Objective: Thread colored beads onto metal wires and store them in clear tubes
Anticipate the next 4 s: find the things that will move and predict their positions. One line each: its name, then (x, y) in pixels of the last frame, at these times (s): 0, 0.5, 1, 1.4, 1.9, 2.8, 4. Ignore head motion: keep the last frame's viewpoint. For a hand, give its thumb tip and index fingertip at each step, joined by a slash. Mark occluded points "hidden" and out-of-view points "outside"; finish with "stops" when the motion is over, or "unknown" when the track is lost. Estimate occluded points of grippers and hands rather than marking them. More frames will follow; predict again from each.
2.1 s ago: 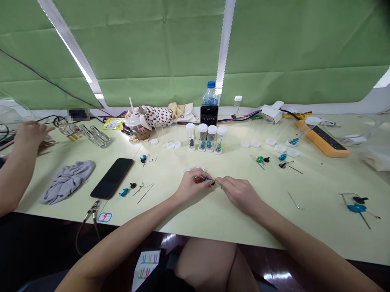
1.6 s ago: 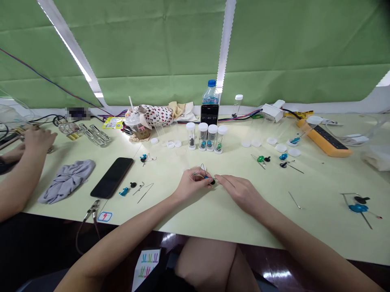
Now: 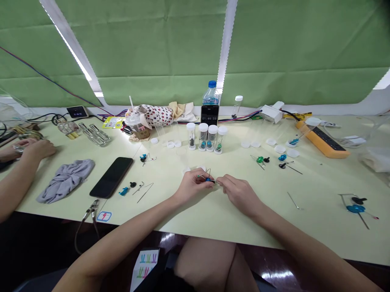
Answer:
teal and black bead assembly with metal wires: (209, 179) (210, 179) (210, 176) (209, 176) (209, 174) (216, 172) (219, 171)
left hand: (214, 185)/(215, 182) (215, 184)/(213, 179) (213, 180)/(213, 174) (213, 183)/(211, 175) (211, 175)/(213, 172) (222, 173)/(216, 173) (217, 171)/(217, 169)
right hand: (228, 185)/(218, 184) (222, 182)/(218, 181) (225, 180)/(220, 179) (226, 176)/(224, 177) (218, 182)/(216, 179) (227, 173)/(225, 174) (226, 177)/(222, 176)

